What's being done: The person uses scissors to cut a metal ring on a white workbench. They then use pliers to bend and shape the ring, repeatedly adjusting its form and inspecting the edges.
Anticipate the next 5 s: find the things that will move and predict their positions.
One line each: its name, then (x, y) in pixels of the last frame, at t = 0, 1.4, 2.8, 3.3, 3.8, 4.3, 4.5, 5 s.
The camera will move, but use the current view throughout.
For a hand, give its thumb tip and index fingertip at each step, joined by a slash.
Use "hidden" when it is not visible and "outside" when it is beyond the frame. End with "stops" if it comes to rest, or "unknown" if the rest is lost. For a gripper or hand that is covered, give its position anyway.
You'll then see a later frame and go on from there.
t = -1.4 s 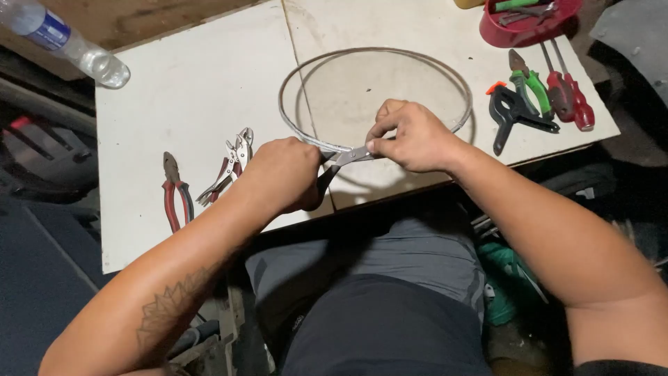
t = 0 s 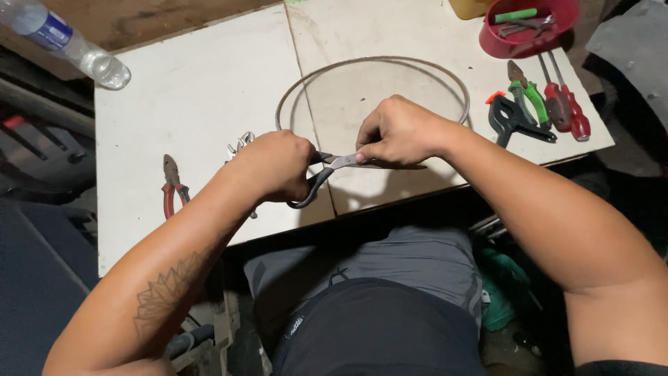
blue-handled scissors: (336, 163) (334, 158) (329, 156) (332, 153) (330, 155) (330, 192) (319, 196) (318, 192)
left hand: (301, 184)/(298, 180) (304, 184)/(292, 176) (288, 172)/(289, 167) (299, 170)/(299, 163) (295, 176)/(292, 167) (294, 202)/(294, 198) (286, 209)/(286, 207) (283, 191)/(284, 195)
right hand: (361, 157)/(359, 155) (370, 156)/(371, 142) (352, 151)/(350, 149) (348, 145)/(346, 145) (354, 134)/(352, 133) (352, 178)/(350, 173) (370, 178)/(369, 169) (356, 181)/(358, 179)

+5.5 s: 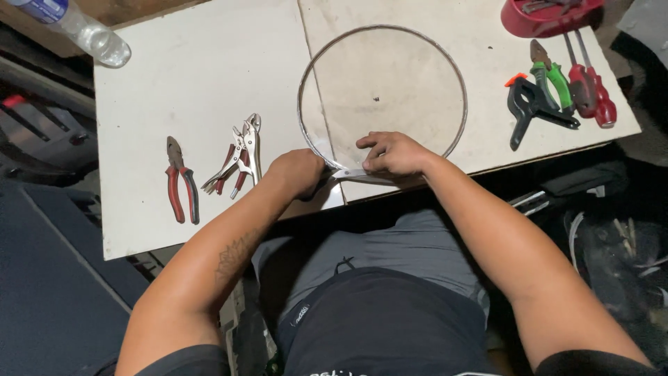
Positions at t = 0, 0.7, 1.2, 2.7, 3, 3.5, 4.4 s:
blue-handled scissors: (342, 174) (275, 164) (293, 136) (512, 117) (487, 115) (565, 95) (594, 86)
left hand: (310, 175)/(310, 180) (288, 198)/(277, 187) (302, 171)/(296, 172) (364, 191)/(361, 178) (341, 183)/(333, 167) stops
right hand: (365, 168)/(367, 167) (521, 185)/(511, 182) (508, 303)/(505, 313) (511, 147)/(517, 132) (484, 142)/(493, 126) (552, 124)/(564, 106) (607, 97)/(601, 89)

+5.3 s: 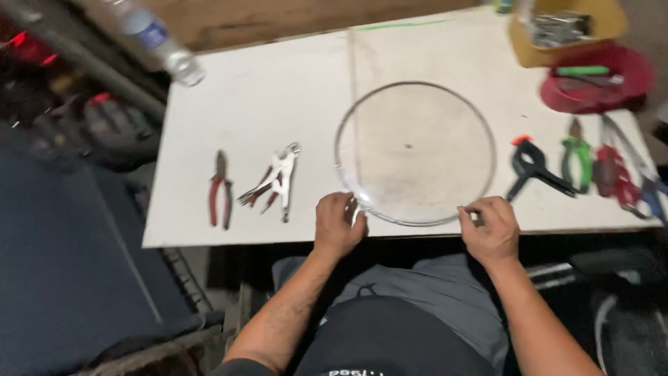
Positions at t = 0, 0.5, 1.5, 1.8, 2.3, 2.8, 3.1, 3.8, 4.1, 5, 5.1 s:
silver locking pliers: (280, 180) (286, 177) (245, 184) (242, 189) (244, 186) (246, 189) (242, 189) (329, 183) (485, 198) (553, 175) (553, 175)
black spring clamp with orange tips: (531, 167) (531, 167) (531, 167) (531, 167) (531, 167) (546, 169) (523, 140) (518, 97) stops
left hand: (362, 212)/(353, 197) (298, 197)/(270, 176) (233, 197)/(214, 182) (238, 211)/(220, 196) (257, 202)/(240, 194) (257, 208)/(245, 215) (246, 209)/(243, 219) (325, 216)/(319, 213) (478, 244)/(478, 235) (274, 200)/(250, 188) (264, 195)/(228, 185)
right hand: (459, 210)/(465, 211) (444, 195)/(454, 203) (452, 198)/(456, 200) (450, 199)/(456, 202) (493, 202)/(499, 198) (501, 188)/(512, 180) (507, 171)/(504, 163) (464, 173)/(474, 162) (458, 205)/(475, 192) (489, 201)/(496, 187) (481, 214)/(485, 201)

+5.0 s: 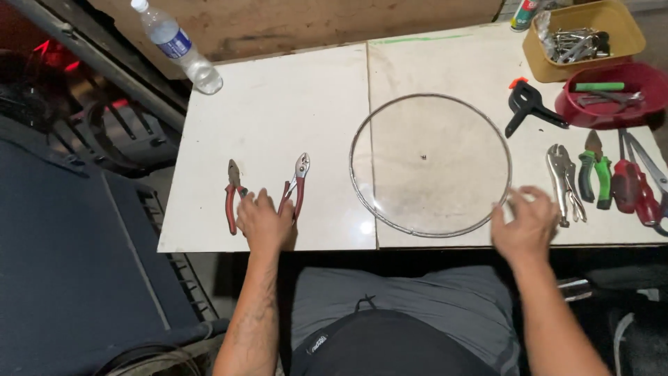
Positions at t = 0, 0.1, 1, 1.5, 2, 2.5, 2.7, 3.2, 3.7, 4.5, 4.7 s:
red and black combination pliers: (235, 192) (235, 192) (475, 216) (535, 185) (539, 189) stops
clear water bottle with blue label: (181, 50) (181, 50) (181, 50) (181, 50) (181, 50) (181, 50) (181, 50) (189, 55) (297, 8) outside outside
left hand: (287, 203)/(263, 190) (277, 198)/(241, 187) (457, 274)/(462, 255) (377, 240)/(372, 224) (278, 175)/(258, 157) (178, 36)/outside (165, 14)/outside (180, 22)/(148, 14) outside outside outside
right hand: (500, 206)/(507, 192) (491, 219)/(496, 206) (468, 232)/(482, 208) (514, 202)/(526, 181) (481, 197)/(493, 185) (495, 202)/(506, 191) (497, 202)/(505, 192) (494, 203)/(502, 190) (495, 199)/(502, 186) (503, 207)/(503, 190) (498, 196)/(507, 186)

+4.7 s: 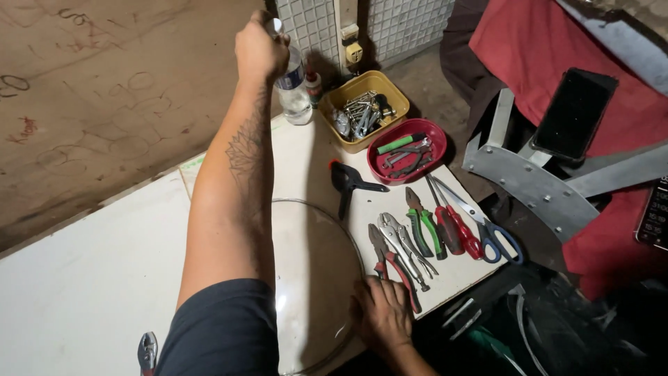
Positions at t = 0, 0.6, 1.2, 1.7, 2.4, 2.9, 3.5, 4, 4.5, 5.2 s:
black spring clamp with orange tips: (349, 182) (349, 182) (349, 182) (349, 182) (349, 182) (349, 182) (349, 182) (340, 178) (340, 109) (357, 103)
clear water bottle with blue label: (291, 78) (301, 73) (302, 72) (344, 60) (401, 45) (393, 38) stops
left hand: (280, 37)/(272, 19) (291, 28)/(278, 9) (290, 19)/(287, 18) unknown

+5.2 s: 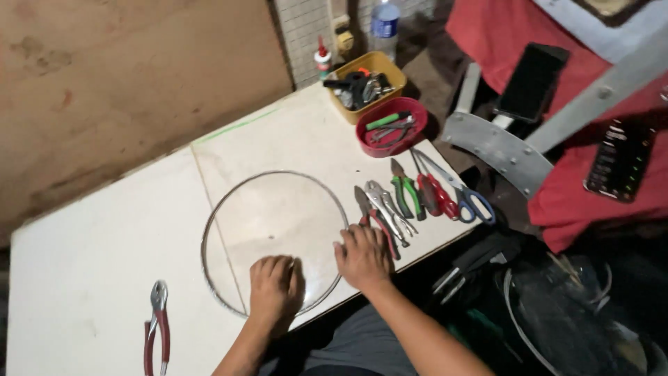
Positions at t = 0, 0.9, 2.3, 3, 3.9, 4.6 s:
metal ring with clear film: (276, 244) (276, 244) (276, 244) (276, 244) (290, 240) (274, 233)
red-handled slip-joint pliers: (158, 327) (158, 327) (158, 327) (158, 327) (188, 356) (240, 353)
left hand: (297, 262)/(294, 260) (183, 346)/(137, 348) outside (107, 372)/outside (184, 355)/(189, 367) outside/(250, 368)
right hand: (335, 245)/(342, 234) (338, 255)/(341, 237) (259, 352)/(254, 345) (299, 311)/(295, 303) (347, 267)/(361, 262) (334, 226)/(326, 234)

